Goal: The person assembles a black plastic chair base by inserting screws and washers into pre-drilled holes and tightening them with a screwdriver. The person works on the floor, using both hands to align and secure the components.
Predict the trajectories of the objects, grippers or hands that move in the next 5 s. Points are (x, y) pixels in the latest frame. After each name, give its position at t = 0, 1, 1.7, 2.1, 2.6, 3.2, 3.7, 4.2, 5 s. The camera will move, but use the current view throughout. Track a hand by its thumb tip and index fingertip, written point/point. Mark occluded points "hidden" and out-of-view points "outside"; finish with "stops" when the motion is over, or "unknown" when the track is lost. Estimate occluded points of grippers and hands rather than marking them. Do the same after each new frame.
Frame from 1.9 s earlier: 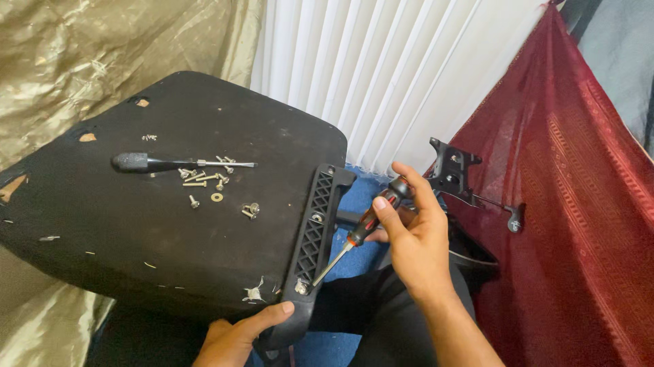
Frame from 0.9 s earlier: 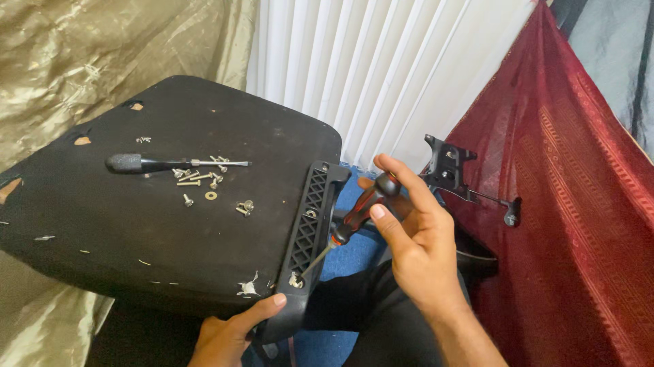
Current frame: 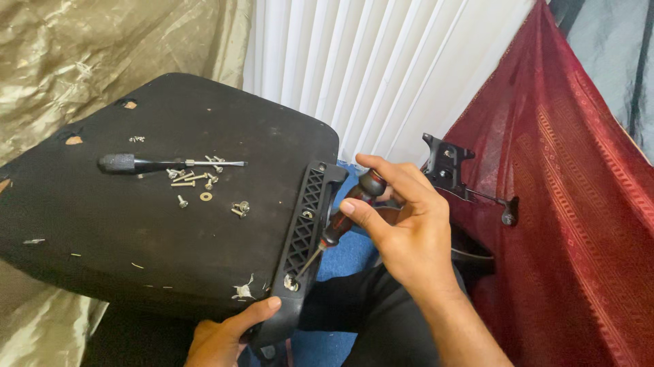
red and black screwdriver: (341, 220) (340, 218) (326, 217) (320, 217) (348, 210) (342, 214) (332, 214) (327, 220) (368, 230)
left hand: (271, 300)/(265, 300) (266, 299)/(263, 299) (275, 301)/(273, 300) (275, 298)/(270, 291) (275, 300)/(266, 286) (276, 303)/(268, 293) (275, 305)/(268, 290) (275, 302)/(263, 290) (266, 309)/(266, 300)
right hand: (345, 206)/(357, 157) (349, 204)/(360, 161) (341, 205)/(346, 146) (322, 213)/(326, 155) (330, 200)/(342, 140) (332, 202)/(342, 144) (323, 198)/(342, 146) (328, 199)/(343, 144) (404, 203)/(408, 191)

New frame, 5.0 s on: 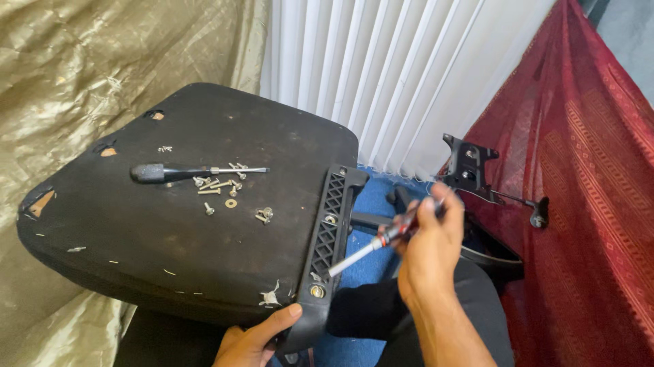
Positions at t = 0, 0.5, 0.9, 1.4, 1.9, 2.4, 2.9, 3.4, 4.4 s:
red and black screwdriver: (393, 231) (358, 279) (364, 248) (371, 214) (377, 182) (282, 152) (292, 152) stops
black chair seat with armrest: (199, 206) (206, 211) (209, 217) (206, 214) (237, 216) (245, 223) (249, 213) (238, 205) (260, 216)
left hand: (290, 311)/(289, 303) (204, 345)/(225, 348) (89, 161)/(69, 167) (102, 178)/(102, 203) (131, 210)/(136, 213) (135, 226)/(148, 236) (135, 212)/(143, 221) (122, 199)/(131, 202) (216, 320)/(239, 311)
right hand: (428, 203)/(431, 191) (352, 237)/(342, 262) (340, 229)/(318, 246) (336, 224)/(325, 230) (373, 206)/(396, 194) (307, 184)/(304, 151) (368, 211)/(372, 216) (355, 203)/(363, 197) (226, 255)/(292, 192)

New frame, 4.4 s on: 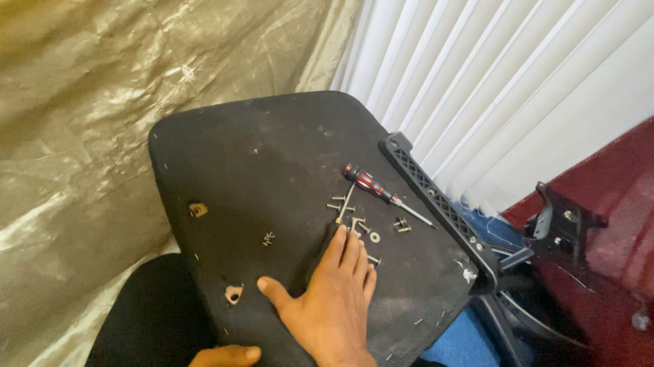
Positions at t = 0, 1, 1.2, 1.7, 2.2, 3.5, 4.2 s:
left hand: (237, 329)/(261, 320) (184, 261)/(213, 260) (186, 259)/(217, 261) (206, 196)/(177, 184) (212, 192)/(226, 202) (245, 277)/(253, 274) (228, 301)/(230, 293)
right hand: (263, 281)/(347, 219) (411, 286)/(405, 286) (417, 282)/(409, 282) (434, 274)/(422, 274) (438, 270)/(421, 269) (448, 284)/(450, 282) (449, 298)/(450, 300)

